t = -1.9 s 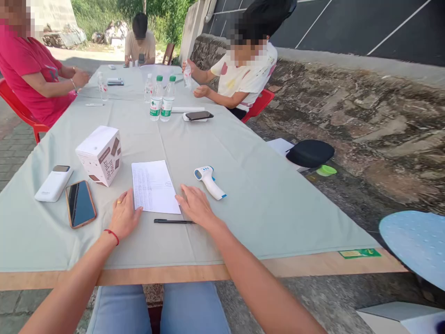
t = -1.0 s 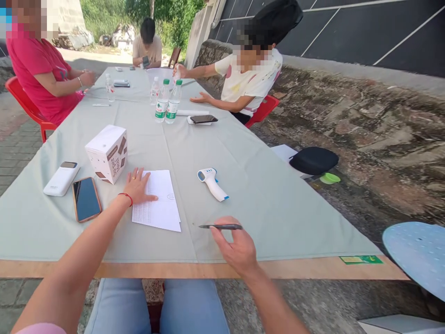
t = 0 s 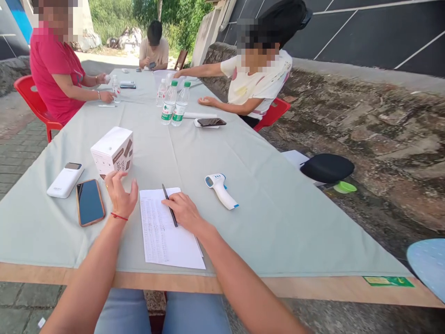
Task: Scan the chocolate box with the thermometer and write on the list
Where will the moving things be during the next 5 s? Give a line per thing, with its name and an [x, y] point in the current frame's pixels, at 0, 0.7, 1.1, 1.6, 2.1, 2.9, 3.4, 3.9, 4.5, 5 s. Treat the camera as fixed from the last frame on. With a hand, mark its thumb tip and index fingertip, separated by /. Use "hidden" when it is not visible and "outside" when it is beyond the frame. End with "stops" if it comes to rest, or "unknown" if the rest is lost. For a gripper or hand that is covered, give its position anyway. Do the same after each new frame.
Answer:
white and brown chocolate box: [113, 154] [133, 160] [144, 163] [150, 168] [154, 168] [155, 168] [156, 168] [156, 168] [149, 165] [128, 157]
white and blue infrared thermometer: [220, 189] [220, 189] [218, 188] [195, 158] [171, 173] [170, 179] [172, 179] [172, 179] [173, 178] [201, 179]
black pen: [170, 205] [157, 213] [166, 218] stops
right hand: [173, 204]/[162, 204] [167, 212]/[162, 213] [209, 191]/[220, 194] [191, 172]/[186, 178] [172, 182]/[166, 189] [162, 187]/[159, 191] [163, 186]/[160, 186] unknown

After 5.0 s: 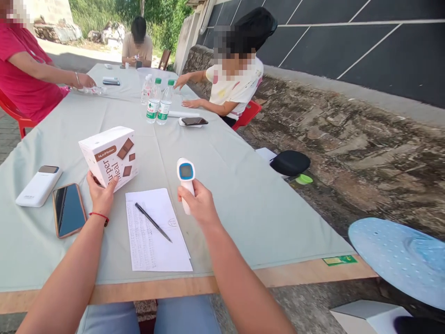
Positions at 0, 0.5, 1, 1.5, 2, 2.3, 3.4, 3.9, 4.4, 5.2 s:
white and brown chocolate box: [111, 159] [98, 157] [105, 158] stops
white and blue infrared thermometer: [186, 181] [206, 198] [190, 194] [186, 195] stops
black pen: [153, 222] [153, 222] [153, 222] [179, 192] [167, 198] [171, 196] [162, 197] [160, 195] [159, 195] [155, 194]
left hand: [118, 177]/[97, 168] [107, 176]/[85, 167] [127, 185]/[118, 174] [139, 195]/[139, 190] [144, 205]/[144, 201] [144, 205]/[146, 203] [145, 205]/[149, 206] stops
right hand: [177, 186]/[180, 190] [194, 208]/[194, 207] [186, 202]/[189, 194] [169, 195]/[172, 196] [160, 197]/[157, 197] [160, 199]/[162, 202] stops

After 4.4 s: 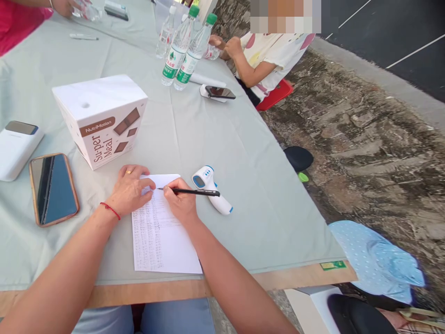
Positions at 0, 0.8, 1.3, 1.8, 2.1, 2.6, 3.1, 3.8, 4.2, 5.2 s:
white and brown chocolate box: [102, 120] [102, 120] [102, 120] [102, 120] [102, 120] [102, 120] [99, 121] [149, 147] [154, 148] [155, 147]
white and blue infrared thermometer: [211, 188] [211, 188] [211, 188] [211, 188] [211, 188] [211, 188] [207, 180] [194, 171] [189, 171] [186, 171]
black pen: [190, 191] [190, 192] [192, 192] [190, 191] [194, 193] [177, 203] [178, 221] stops
left hand: [149, 190]/[153, 191] [149, 190]/[153, 192] [149, 190]/[152, 192] [149, 190]/[153, 192] [148, 191]/[152, 192] [102, 153]/[50, 126] [108, 151]/[83, 136] [138, 161]/[128, 151] [143, 166]/[131, 149] [145, 169]/[130, 150]
right hand: [167, 188]/[168, 193] [167, 187]/[169, 193] [169, 187]/[170, 192] [167, 187]/[170, 193] [171, 186]/[172, 192] [181, 185]/[164, 179] [203, 189]/[205, 187] [173, 175]/[168, 181] [171, 175]/[164, 177] [170, 178]/[162, 181]

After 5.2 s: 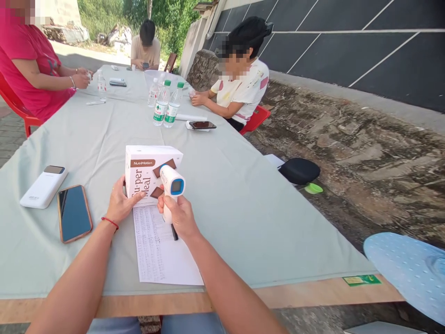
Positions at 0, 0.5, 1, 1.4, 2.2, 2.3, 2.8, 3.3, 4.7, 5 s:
white and brown chocolate box: [152, 174] [125, 161] [94, 158] [100, 160] stops
white and blue infrared thermometer: [171, 189] [179, 190] [204, 189] [208, 184] [201, 204] stops
black pen: [175, 232] [175, 232] [175, 232] [175, 232] [173, 216] [174, 215] [188, 213] [186, 210] [181, 208] [182, 208]
left hand: [146, 191]/[134, 178] [127, 182]/[107, 171] [103, 181]/[71, 171] [128, 188]/[121, 173] [147, 204]/[147, 201] [149, 207]/[148, 202] [150, 213]/[153, 208] [151, 213]/[155, 212] stops
right hand: [163, 196]/[160, 199] [171, 200]/[168, 204] [194, 198]/[191, 204] [202, 193]/[203, 190] [170, 209]/[169, 201] [175, 205]/[170, 198] [178, 198]/[170, 195] [165, 209]/[165, 208] [163, 209]/[165, 213] [164, 208]/[166, 212]

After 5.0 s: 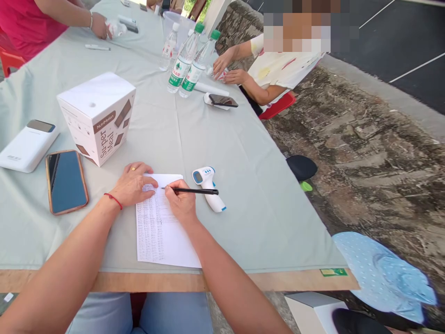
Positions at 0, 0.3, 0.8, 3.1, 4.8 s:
white and brown chocolate box: [97, 118] [97, 118] [97, 118] [99, 117] [166, 151]
white and blue infrared thermometer: [209, 187] [209, 187] [209, 187] [203, 169] hidden
black pen: [191, 190] [189, 190] [191, 190] [174, 198] [174, 198]
left hand: [152, 191]/[155, 189] [151, 191]/[156, 190] [152, 191]/[155, 190] [110, 147]/[87, 133] [152, 167]/[143, 150]
right hand: [168, 188]/[168, 192] [168, 189]/[168, 192] [167, 188]/[169, 191] [196, 179]/[200, 176] unknown

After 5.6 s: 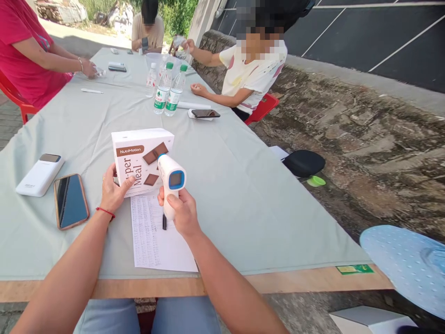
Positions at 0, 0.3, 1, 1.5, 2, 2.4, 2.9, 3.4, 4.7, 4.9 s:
white and brown chocolate box: [142, 162] [105, 147] stops
white and blue infrared thermometer: [170, 182] [202, 175] [210, 172] [199, 183] [197, 192] stops
black pen: [164, 221] [164, 221] [164, 221] [164, 221] [168, 203] [183, 199] [175, 202] stops
left hand: [134, 177]/[122, 165] [114, 169]/[93, 160] [128, 180]/[122, 164] [146, 195]/[145, 190] [149, 201]/[146, 195] [150, 203]/[147, 196] [150, 202]/[153, 202] stops
right hand: [166, 194]/[163, 198] [191, 186]/[192, 185] [202, 178]/[206, 176] [192, 189]/[201, 184] [175, 193]/[171, 186] [175, 189]/[170, 190] [162, 199]/[163, 201] stops

